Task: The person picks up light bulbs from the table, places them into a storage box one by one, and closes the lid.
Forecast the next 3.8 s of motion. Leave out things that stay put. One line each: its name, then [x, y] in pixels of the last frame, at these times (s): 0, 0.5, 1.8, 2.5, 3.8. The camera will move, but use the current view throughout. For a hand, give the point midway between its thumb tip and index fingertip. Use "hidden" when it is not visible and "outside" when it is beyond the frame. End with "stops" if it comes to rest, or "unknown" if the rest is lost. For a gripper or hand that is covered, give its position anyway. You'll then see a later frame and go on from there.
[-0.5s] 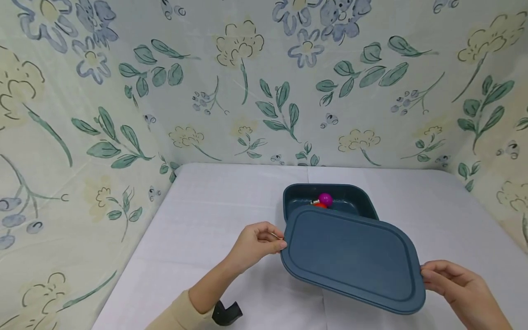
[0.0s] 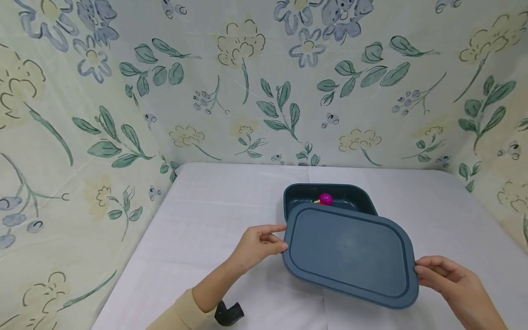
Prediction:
dark blue plastic box lid: [350, 255] [348, 244] [340, 216] [335, 210] [333, 207]
left hand: [292, 237] [292, 229] [293, 207] [291, 204] [290, 202]
right hand: [420, 267] [414, 252] [396, 217] [386, 209] [383, 204]

